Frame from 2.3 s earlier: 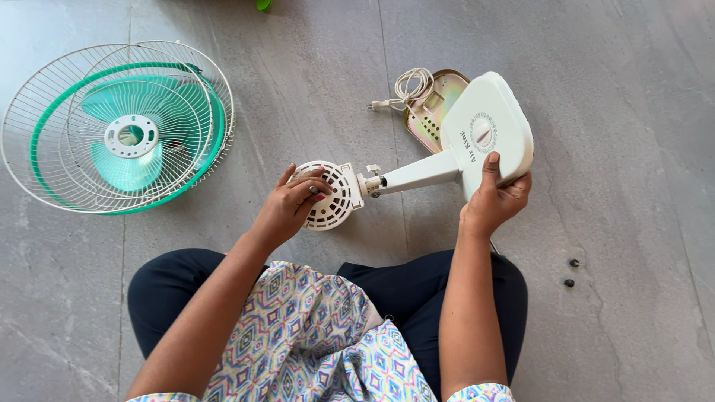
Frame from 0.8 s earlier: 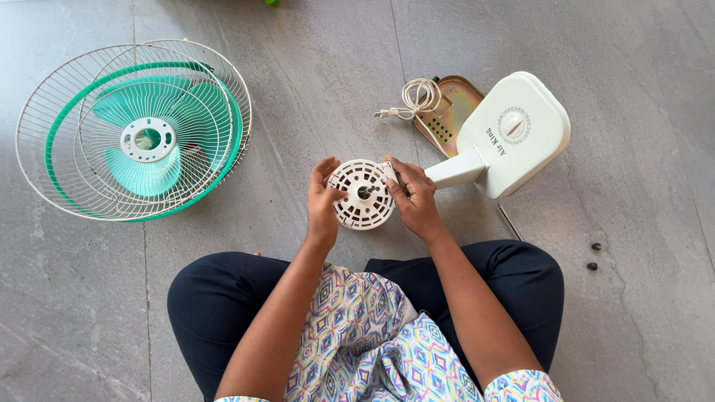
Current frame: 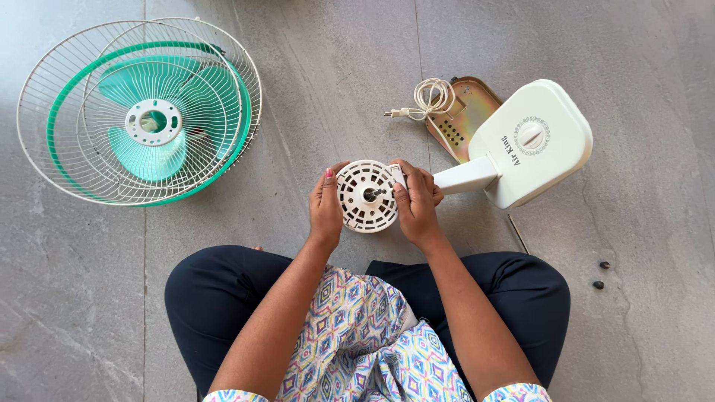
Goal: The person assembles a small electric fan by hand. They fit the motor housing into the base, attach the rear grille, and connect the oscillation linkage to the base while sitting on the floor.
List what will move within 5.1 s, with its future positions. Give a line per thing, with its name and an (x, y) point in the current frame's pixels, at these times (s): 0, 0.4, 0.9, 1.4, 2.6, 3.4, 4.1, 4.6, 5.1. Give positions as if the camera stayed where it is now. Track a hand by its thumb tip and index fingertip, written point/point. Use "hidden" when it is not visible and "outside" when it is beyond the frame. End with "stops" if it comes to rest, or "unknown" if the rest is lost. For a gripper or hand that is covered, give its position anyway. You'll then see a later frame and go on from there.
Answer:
white fan body with motor housing and base: (461, 176) (461, 175) (462, 173) (461, 174) (463, 177) (469, 192) (460, 202) stops
brass-coloured perforated metal base plate: (465, 117) (465, 117) (465, 117) (465, 117) (457, 128) (463, 139) (462, 151) stops
coiled white power cord with plug: (432, 97) (432, 97) (432, 97) (432, 97) (424, 109) (431, 117) (428, 130) stops
left hand: (329, 172)/(349, 166) (330, 173)/(346, 168) (334, 177)/(340, 168) (348, 185)/(338, 171) (347, 187)/(338, 172) (394, 229)/(383, 159) (388, 222)/(375, 169) stops
right hand: (396, 186)/(395, 164) (398, 185)/(398, 160) (384, 219)/(404, 161) (376, 231)/(407, 163) (392, 227)/(410, 161) (397, 213)/(405, 180) (394, 219)/(406, 204) (396, 219)/(398, 204) (394, 219)/(400, 207)

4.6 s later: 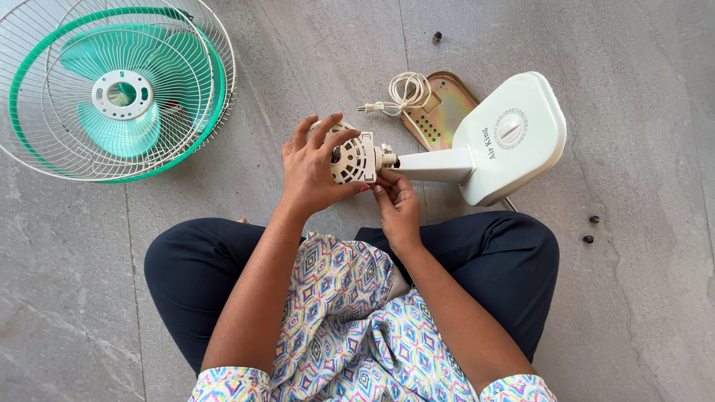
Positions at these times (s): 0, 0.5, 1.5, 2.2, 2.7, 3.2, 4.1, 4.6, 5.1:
coiled white power cord with plug: (408, 92) (408, 92) (408, 92) (406, 109) (400, 116) (402, 115) (397, 116) stops
right hand: (378, 187)/(379, 171) (375, 186)/(381, 174) (428, 157)/(424, 154) (429, 157)/(426, 151) (432, 155)/(424, 152) (396, 169)/(370, 178) (389, 168)/(365, 167) (391, 170)/(368, 164) (384, 172)/(365, 168)

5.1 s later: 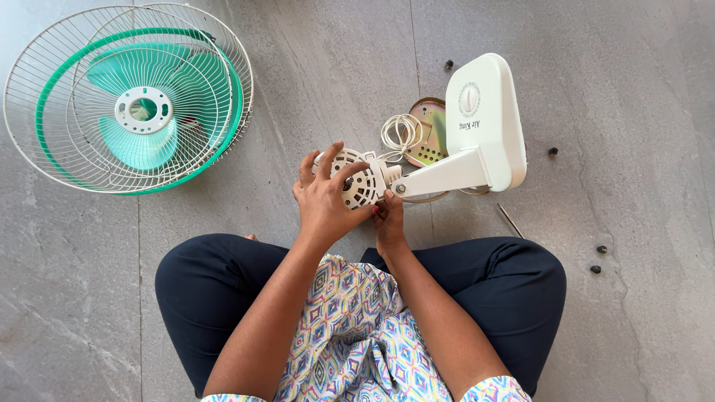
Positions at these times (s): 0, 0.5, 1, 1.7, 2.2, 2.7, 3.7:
coiled white power cord with plug: (401, 134) (401, 134) (401, 134) (401, 134) (401, 134) (398, 147) (400, 153)
left hand: (368, 212)/(365, 171) (371, 219)/(352, 156) (370, 203)/(354, 161) (370, 180)/(358, 179) (367, 188)/(354, 180) (355, 180)/(348, 170) (363, 184)/(329, 144)
right hand: (390, 192)/(372, 188) (391, 191)/(369, 185) (397, 186)/(369, 179) (438, 177)/(461, 154) (484, 144)/(495, 138) (492, 149)/(499, 136) (499, 182)/(501, 177)

